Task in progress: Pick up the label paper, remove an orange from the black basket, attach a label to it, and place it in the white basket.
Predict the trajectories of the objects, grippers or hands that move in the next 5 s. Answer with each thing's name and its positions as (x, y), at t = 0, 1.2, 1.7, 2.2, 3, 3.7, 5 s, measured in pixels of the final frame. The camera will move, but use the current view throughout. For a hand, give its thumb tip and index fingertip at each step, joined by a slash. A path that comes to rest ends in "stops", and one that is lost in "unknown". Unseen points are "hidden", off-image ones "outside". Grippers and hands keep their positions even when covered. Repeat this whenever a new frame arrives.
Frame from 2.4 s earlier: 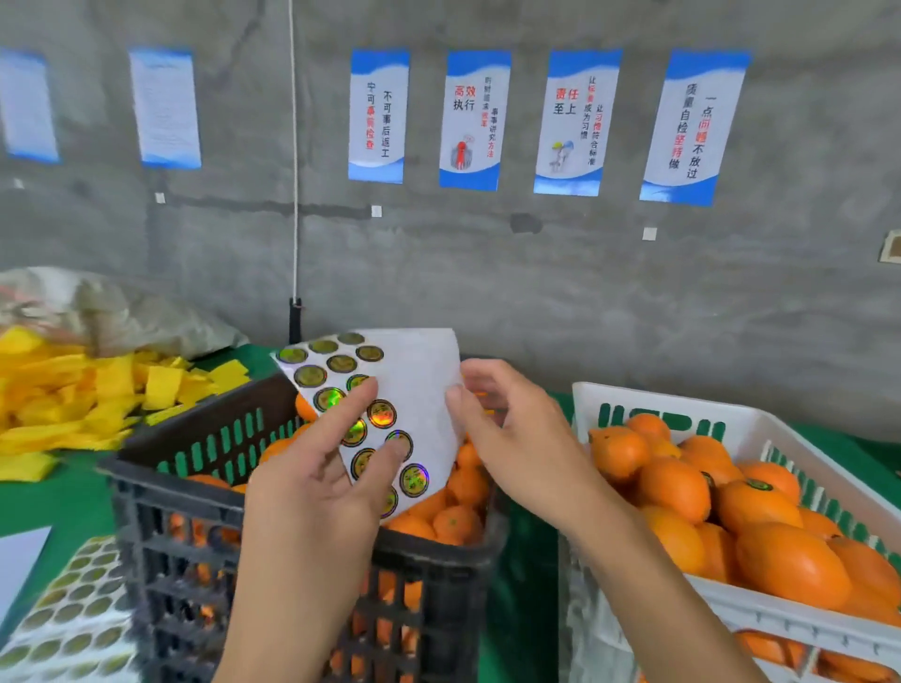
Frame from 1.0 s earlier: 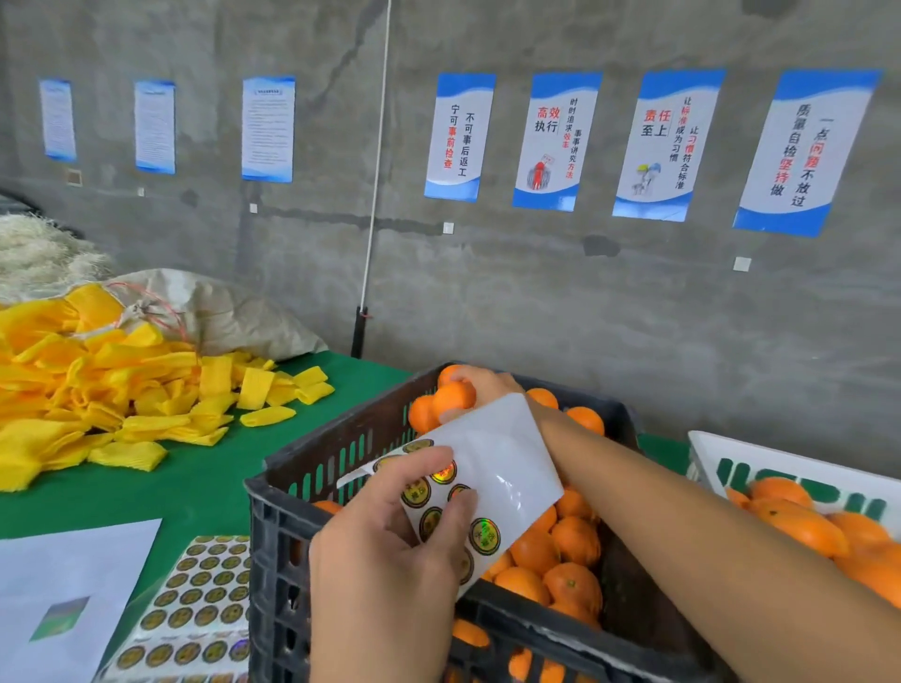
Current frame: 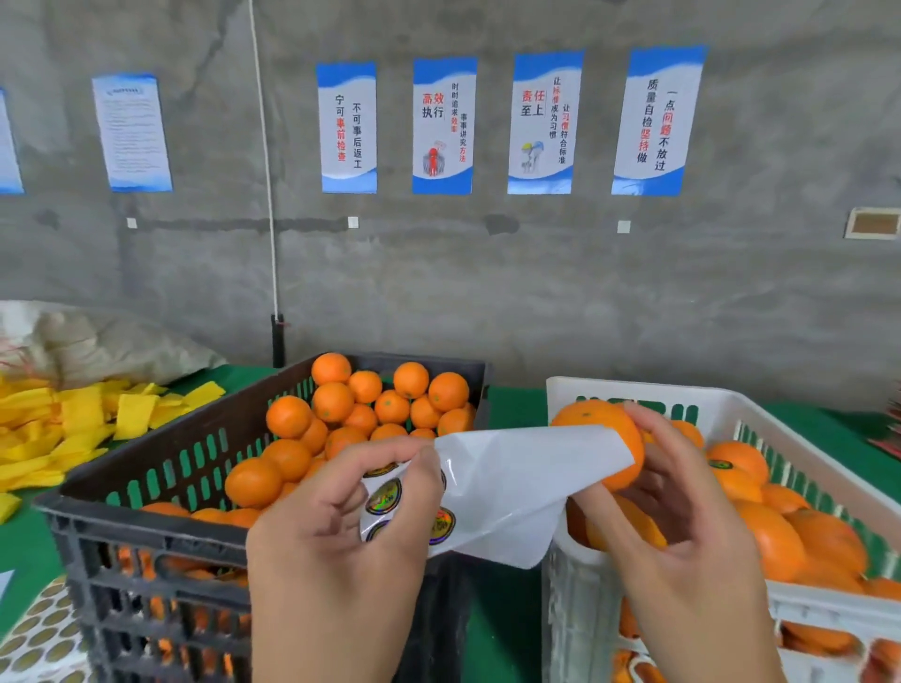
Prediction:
white sheet of round labels: (486, 490) hidden hidden (487, 450) (426, 484) (356, 463) (216, 456)
orange: (598, 441) (518, 468) (536, 457) (555, 458) hidden hidden hidden
right hand: (582, 496)/(621, 408) (521, 497)/(532, 424) (516, 500)/(567, 423) (514, 504)/(572, 422) (474, 412)/(471, 383) (401, 401)/(401, 359) (308, 403)/(309, 380)

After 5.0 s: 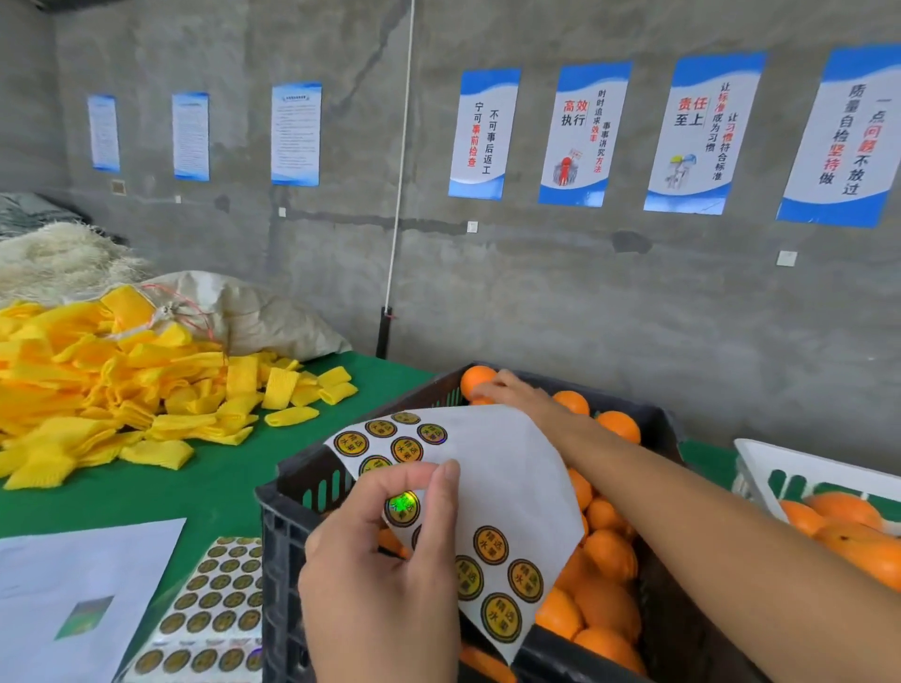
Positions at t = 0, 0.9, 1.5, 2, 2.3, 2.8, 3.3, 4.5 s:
white sheet of round labels: (472, 507) (794, 592) (882, 610) outside outside (874, 595) (560, 490) (549, 478)
left hand: (476, 474)/(450, 470) (892, 639)/(868, 654) outside outside outside outside/(842, 534) (581, 520)/(525, 437) (521, 506)/(498, 455)
right hand: (477, 425)/(475, 397) outside outside outside outside outside (678, 370)/(618, 402) (503, 381)/(518, 360)

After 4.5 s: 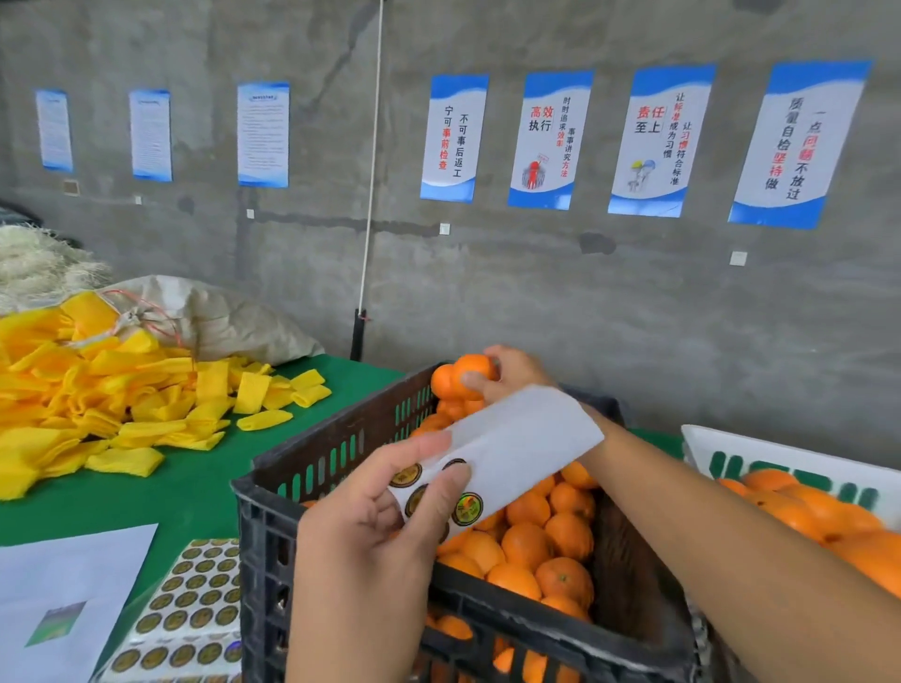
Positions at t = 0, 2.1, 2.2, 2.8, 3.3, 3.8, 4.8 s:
white sheet of round labels: (493, 453) (761, 587) (772, 583) (735, 591) (724, 555) (724, 495) (691, 512)
orange: (473, 375) (895, 579) (857, 569) (798, 562) (783, 575) (728, 578) outside
left hand: (468, 478)/(450, 437) (784, 624)/(751, 584) (773, 631)/(769, 593) outside/(788, 664) outside/(823, 670) (784, 658)/(791, 601) (698, 545)/(615, 453)
right hand: (467, 377)/(482, 357) outside outside (894, 573)/(789, 545) (855, 596)/(805, 538) (814, 571)/(714, 571) outside

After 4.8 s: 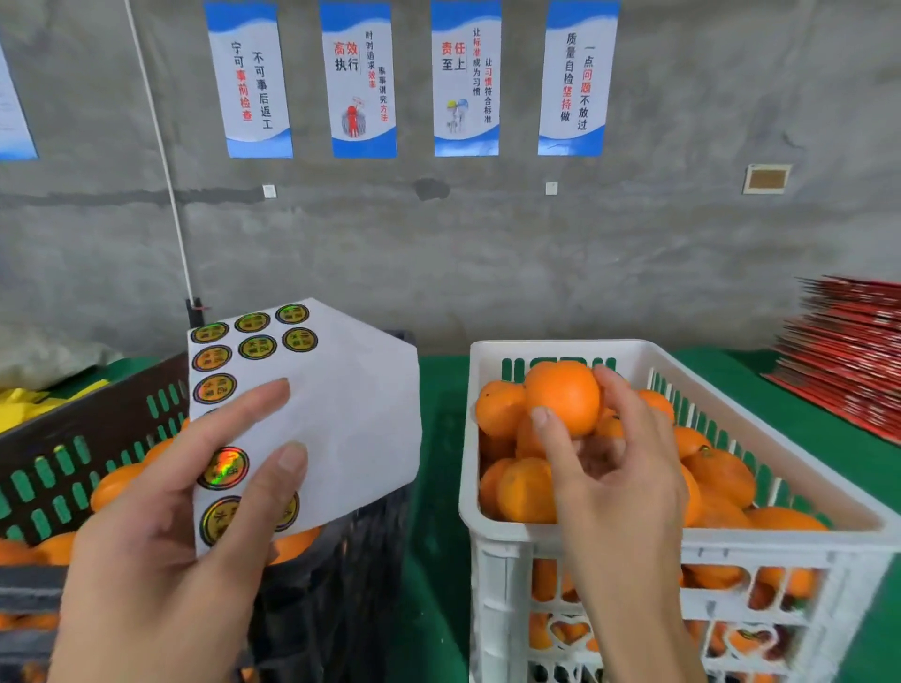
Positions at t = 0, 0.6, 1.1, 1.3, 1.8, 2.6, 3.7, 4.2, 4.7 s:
white sheet of round labels: (310, 423) (322, 414) (354, 429) (354, 433) (331, 447) (236, 439) outside outside outside
orange: (562, 399) (702, 424) stops
left hand: (277, 455)/(245, 384) (350, 522)/(276, 380) (341, 511)/(336, 421) (334, 500)/(333, 444) (334, 492)/(324, 459) (330, 521)/(352, 487) (23, 440)/outside (19, 454)/outside outside
right hand: (546, 411)/(601, 356) (465, 443)/(453, 404) (370, 466)/(354, 464) (375, 460)/(360, 470) (372, 458)/(357, 477) (381, 474)/(380, 509) (269, 389)/(249, 386) (199, 500)/(194, 463) (193, 462)/(201, 465)

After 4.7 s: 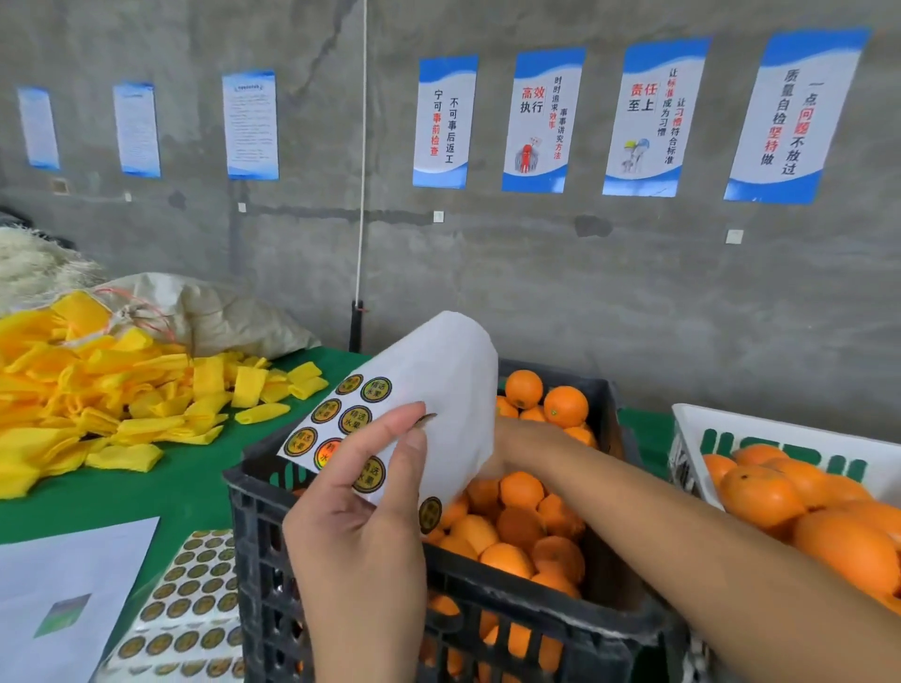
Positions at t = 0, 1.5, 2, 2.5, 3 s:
white sheet of round labels: (408, 415) (676, 465) (721, 492) (784, 462) outside
orange: hidden (750, 534) (787, 554) outside hidden
left hand: (421, 429)/(423, 407) (752, 565)/(701, 447) (757, 583)/(752, 486) (860, 544)/(809, 436) (890, 601)/outside
right hand: (458, 471)/(459, 474) (801, 553)/(768, 483) (789, 567)/(775, 507) outside outside

